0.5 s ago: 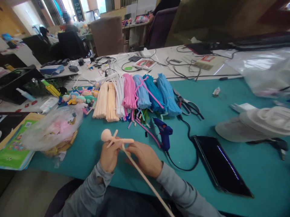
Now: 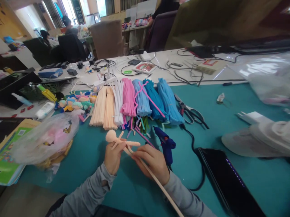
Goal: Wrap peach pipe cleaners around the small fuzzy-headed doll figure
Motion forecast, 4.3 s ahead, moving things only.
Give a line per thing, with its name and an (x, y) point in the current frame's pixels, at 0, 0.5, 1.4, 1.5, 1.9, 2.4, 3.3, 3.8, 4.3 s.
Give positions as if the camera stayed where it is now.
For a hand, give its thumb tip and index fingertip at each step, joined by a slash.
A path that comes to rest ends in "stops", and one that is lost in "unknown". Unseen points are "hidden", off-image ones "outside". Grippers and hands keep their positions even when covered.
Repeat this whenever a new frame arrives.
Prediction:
peach fuzzy-headed doll figure: (119, 142) (120, 148) (120, 148) (121, 149) (121, 150) (122, 152) (126, 153) (122, 148) (116, 142)
long peach pipe cleaner: (155, 180) (153, 175) (156, 182) (156, 182) (162, 183) (187, 182) (160, 128) (153, 130) (137, 116)
left hand: (126, 141)/(126, 142) (127, 148)/(126, 147) (127, 149)/(127, 149) (128, 150)/(128, 149) (128, 150)/(127, 149) (131, 152)/(130, 150) (135, 157)/(134, 152) (130, 152)/(127, 150) (123, 144)/(121, 142)
right hand: (135, 154)/(133, 155) (136, 155)/(134, 156) (134, 157)/(132, 159) (134, 156)/(133, 157) (135, 155)/(133, 157) (137, 154)/(133, 157) (135, 149)/(135, 152) (136, 148)/(135, 148) (176, 159)/(184, 151)

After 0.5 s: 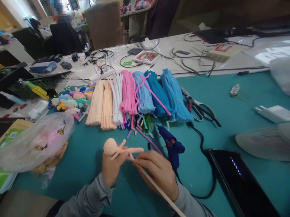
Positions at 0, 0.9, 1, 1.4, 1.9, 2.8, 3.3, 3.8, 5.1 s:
peach fuzzy-headed doll figure: (119, 150) (119, 151) (120, 152) (120, 153) (121, 156) (126, 157) (121, 152) (114, 145) (114, 145)
long peach pipe cleaner: (158, 187) (160, 197) (161, 196) (169, 198) (201, 200) (165, 129) (157, 132) (137, 115) (135, 115)
left hand: (126, 151)/(126, 149) (126, 153)/(126, 152) (127, 153)/(127, 153) (128, 154)/(127, 151) (131, 156)/(130, 154) (135, 161)/(135, 155) (129, 156)/(127, 153) (122, 147)/(119, 145) (123, 148)/(120, 146)
right hand: (137, 162)/(134, 163) (135, 164)/(133, 166) (134, 162)/(133, 164) (136, 161)/(133, 163) (137, 160)/(133, 164) (135, 154)/(135, 157) (137, 153)/(135, 152) (184, 165)/(193, 155) (170, 147)/(173, 150)

